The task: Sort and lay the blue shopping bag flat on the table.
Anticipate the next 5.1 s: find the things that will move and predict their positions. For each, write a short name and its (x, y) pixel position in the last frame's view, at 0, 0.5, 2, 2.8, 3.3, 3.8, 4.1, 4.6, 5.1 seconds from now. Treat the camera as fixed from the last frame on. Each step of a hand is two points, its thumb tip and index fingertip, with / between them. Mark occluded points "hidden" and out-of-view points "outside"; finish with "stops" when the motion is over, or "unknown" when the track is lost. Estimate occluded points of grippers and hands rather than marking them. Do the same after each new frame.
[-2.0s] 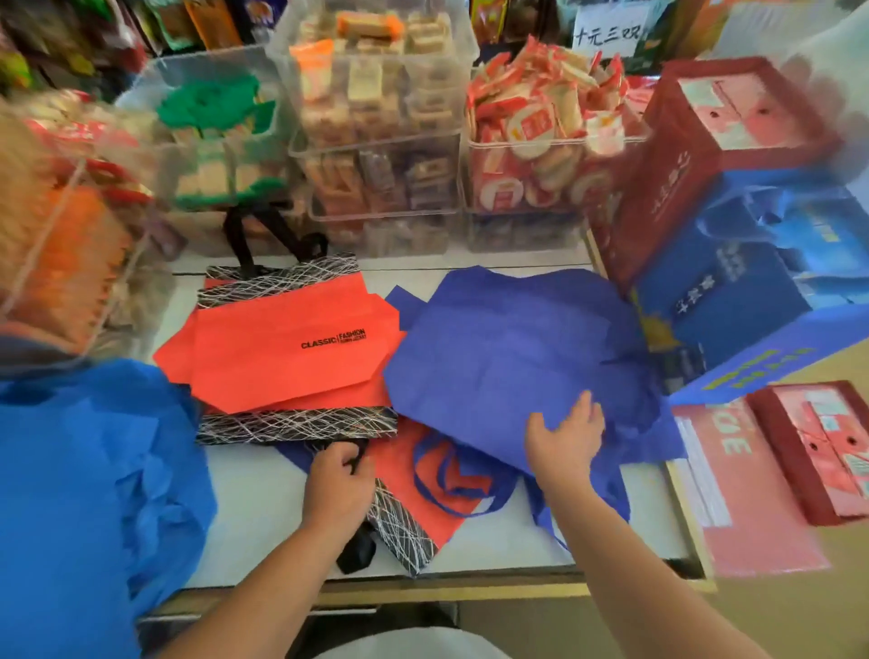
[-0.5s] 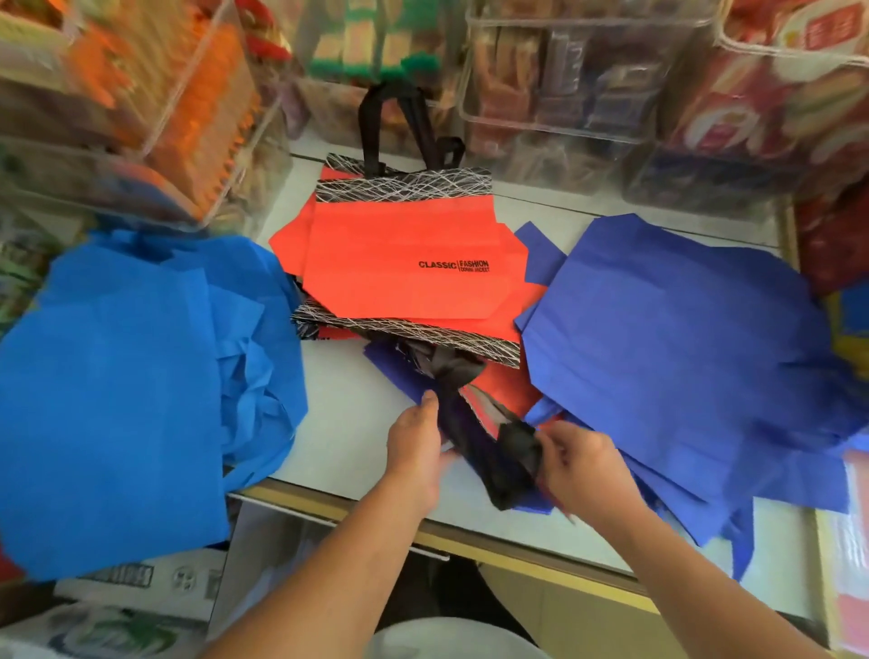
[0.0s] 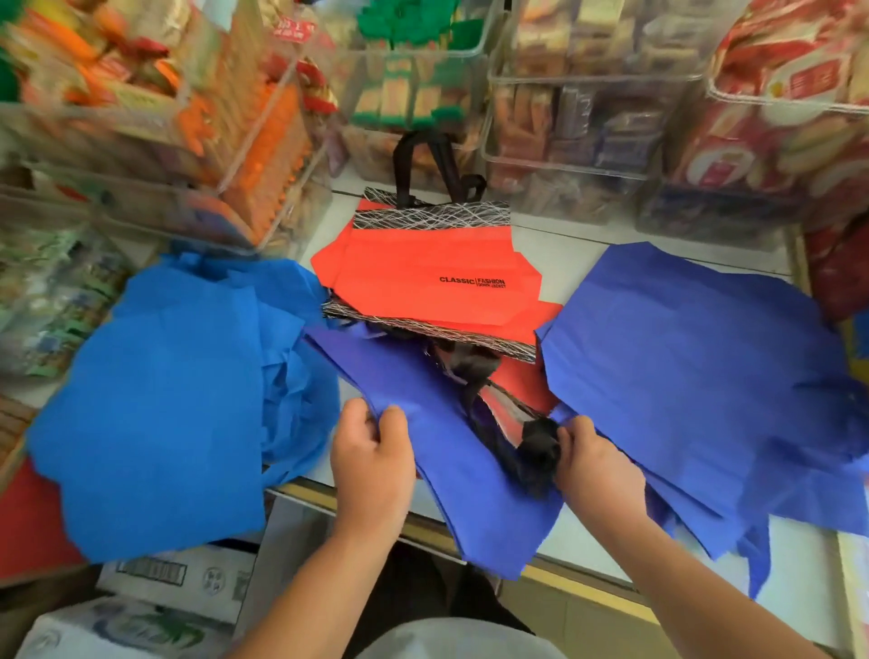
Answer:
dark blue shopping bag: (441, 448) (408, 292) (692, 339) stops
orange tote bag with black patterned trim: (519, 380) (519, 380) (524, 412) (390, 194) (430, 256) (459, 267) stops
stack of orange tote bags: (432, 279) (432, 279) (432, 279) (432, 279) (432, 279) (356, 246) (363, 245) (367, 259) (367, 259)
left hand: (393, 411)/(390, 428) (495, 212)/(475, 247) (504, 420)/(490, 424) (350, 116)/(344, 160) (396, 341)/(396, 348) (367, 321)/(375, 302) (355, 308)/(368, 291) (303, 433)/(267, 379) (268, 371)/(236, 349)
right hand: (567, 436)/(568, 444) (525, 386)/(529, 363) (599, 419)/(614, 408) (551, 265)/(516, 193) (467, 335)/(478, 302) (449, 346)/(467, 329) (424, 355)/(434, 312) (289, 377)/(310, 357) (299, 368)/(309, 351)

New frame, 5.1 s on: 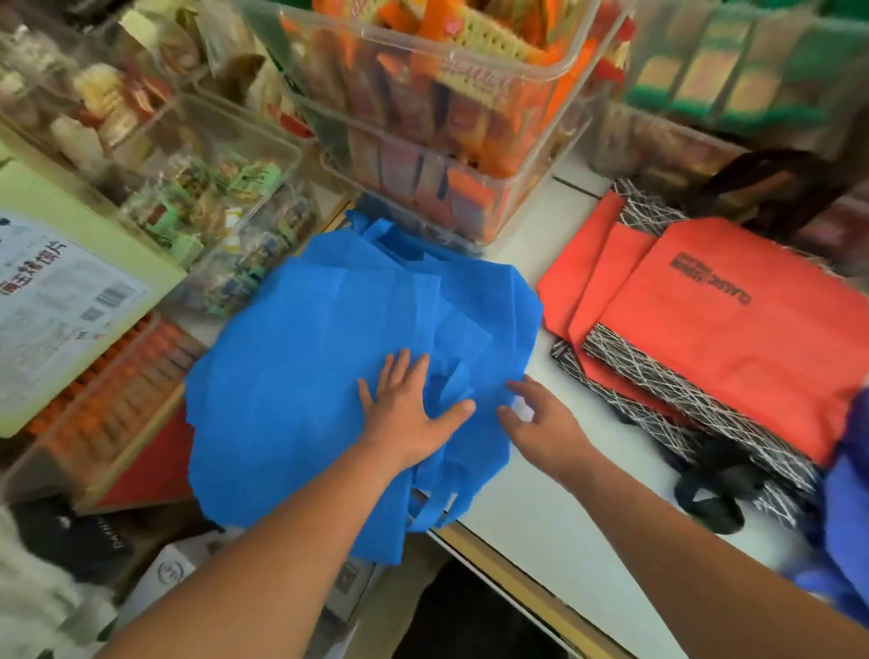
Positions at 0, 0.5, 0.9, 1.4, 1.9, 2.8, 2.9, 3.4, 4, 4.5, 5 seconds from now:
dark blue shopping bag: (853, 469) (853, 469) outside outside outside outside outside outside outside outside outside
stack of dark blue shopping bags: (839, 577) (839, 577) outside outside outside outside stops
left hand: (469, 403)/(423, 354) outside/(850, 513) outside/(852, 566) outside outside outside outside outside outside outside outside
right hand: (501, 408)/(507, 383) outside outside outside outside outside outside outside outside outside outside

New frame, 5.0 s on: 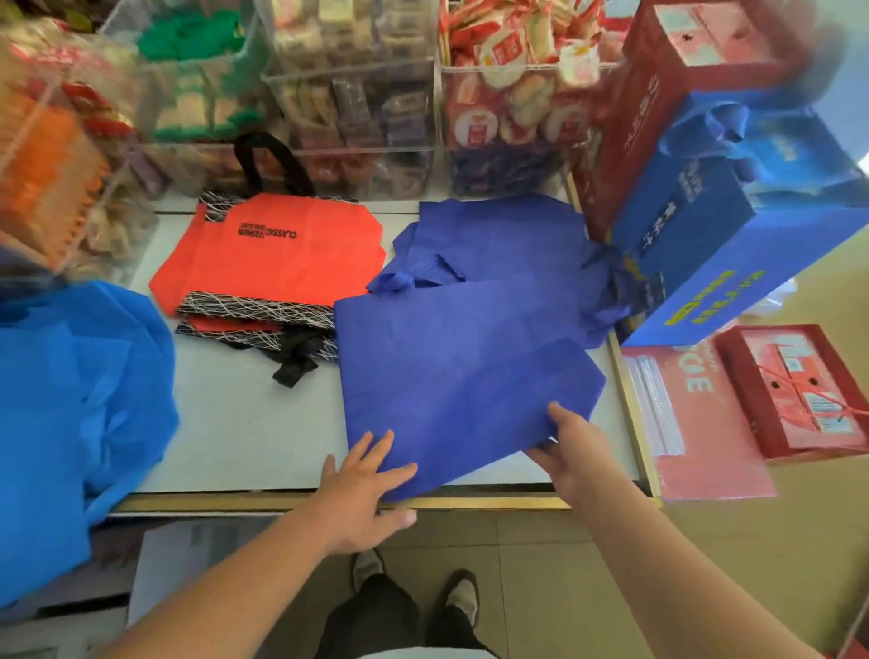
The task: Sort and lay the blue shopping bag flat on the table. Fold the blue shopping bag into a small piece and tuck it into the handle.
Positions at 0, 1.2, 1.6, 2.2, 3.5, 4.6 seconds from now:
dark blue shopping bag: (462, 380) (412, 289) (430, 384) (416, 372) (456, 388) (463, 387)
left hand: (412, 501)/(415, 454) (271, 342)/(284, 327) (304, 474)/(316, 465) (313, 414)/(307, 431) (368, 360)/(355, 369) (438, 411)/(430, 363)
right hand: (551, 400)/(549, 396) (551, 361)/(520, 307) (500, 459)/(474, 431) (516, 444)/(515, 442) (551, 369)/(561, 379) (508, 380)/(508, 352)

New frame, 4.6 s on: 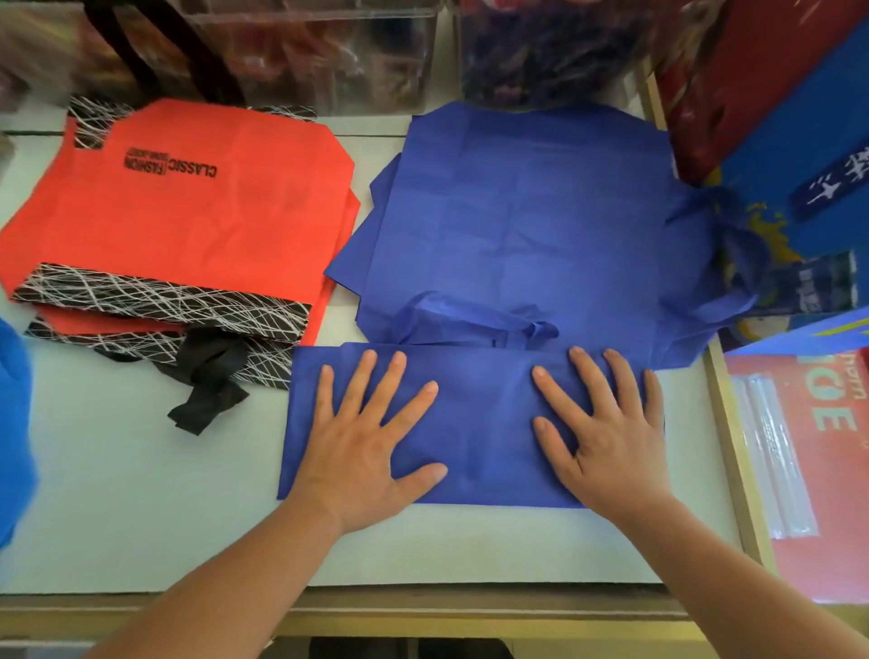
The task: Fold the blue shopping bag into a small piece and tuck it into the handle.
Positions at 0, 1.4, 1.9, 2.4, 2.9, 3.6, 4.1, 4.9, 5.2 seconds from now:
dark blue shopping bag: (475, 424) (454, 420) (452, 423) (458, 416) (468, 409) (472, 408) (448, 411) (454, 404) (466, 399)
left hand: (436, 463)/(426, 384) (384, 500)/(398, 454) (334, 468)/(344, 453) (348, 402)/(339, 403) (355, 389)/(373, 360) (439, 420)/(439, 356) (366, 411)/(372, 369) (326, 463)/(353, 465) (420, 461)/(396, 357)
right hand: (546, 415)/(547, 369) (474, 492)/(462, 423) (532, 486)/(526, 474) (563, 385)/(589, 386) (576, 358)/(588, 365) (501, 400)/(501, 352) (507, 391)/(498, 349) (451, 518)/(463, 516) (497, 421)/(502, 480)

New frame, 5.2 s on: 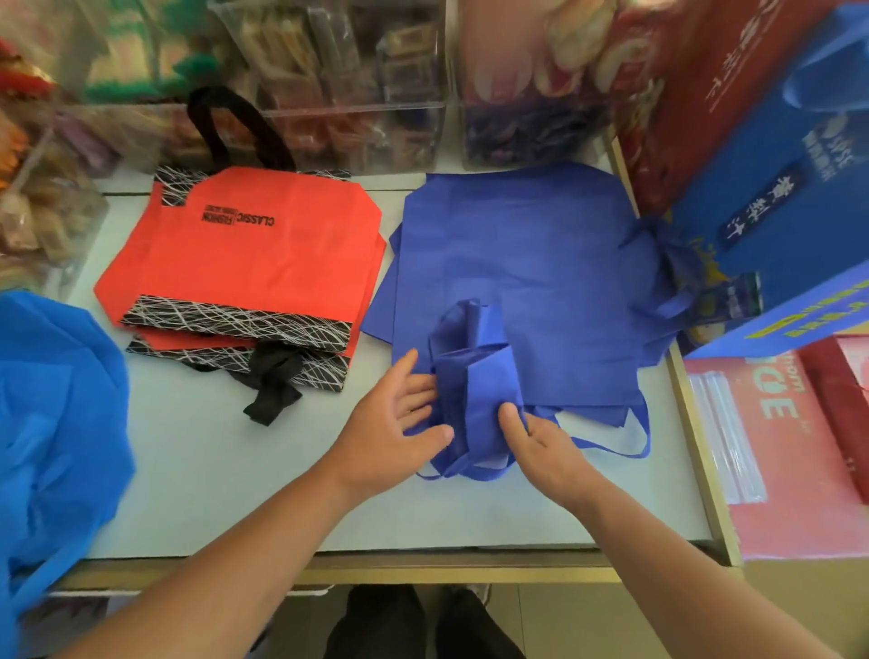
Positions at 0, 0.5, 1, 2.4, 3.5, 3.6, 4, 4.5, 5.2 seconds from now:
dark blue shopping bag: (478, 387) (480, 358) (478, 365) (467, 361) (460, 362) (460, 360) (458, 365) (459, 365) (457, 322)
left hand: (446, 433)/(426, 356) (467, 393)/(457, 396) (458, 354)/(444, 342) (392, 407)/(406, 404) (458, 401)/(453, 358) (460, 404)/(455, 360) (443, 415)/(444, 374) (445, 427)/(452, 379) (444, 299)/(425, 310)
right hand: (502, 405)/(508, 450) (487, 342)/(493, 335) (490, 339)/(487, 324) (469, 320)/(462, 313) (455, 297)/(463, 296) (457, 296)/(457, 292) (468, 303)/(469, 294) (499, 357)/(460, 344) (469, 298)/(478, 302)

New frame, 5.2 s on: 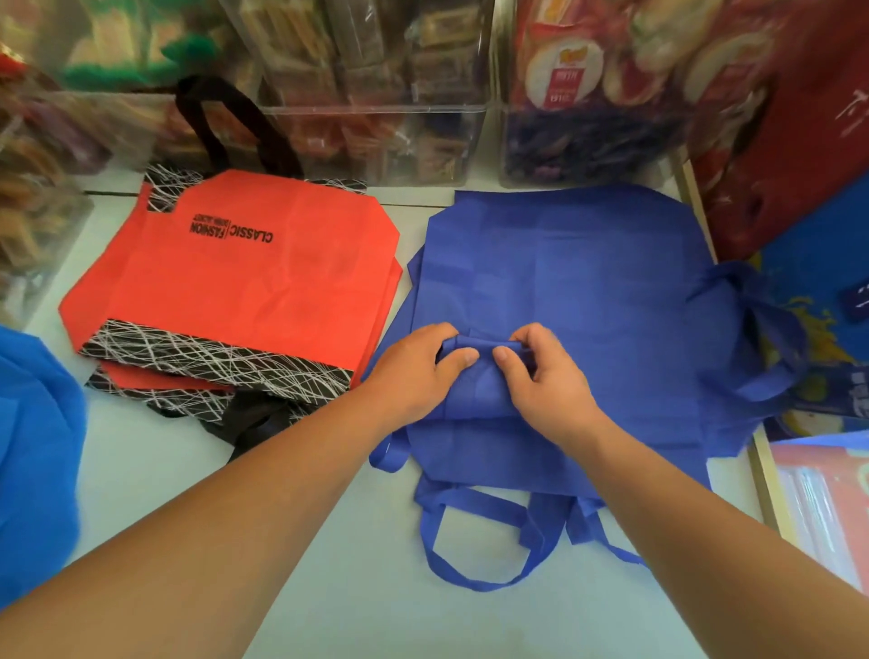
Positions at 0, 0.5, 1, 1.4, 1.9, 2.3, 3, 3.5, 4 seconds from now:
dark blue shopping bag: (482, 380) (479, 413) (472, 499) (509, 584) outside outside (197, 476) (571, 482) (588, 501)
left hand: (469, 351)/(444, 362) (471, 399)/(466, 349) (476, 504)/(461, 433) (491, 521)/(487, 446) outside/(225, 595) outside/(111, 504) outside/(186, 528) outside/(195, 599) outside/(189, 583)
right hand: (499, 352)/(510, 358) (494, 376)/(490, 376) (476, 454)/(476, 449) (511, 498)/(496, 487) outside/(517, 611) (374, 632)/outside (71, 300)/(293, 344) (563, 310)/(563, 341) (580, 355)/(589, 381)

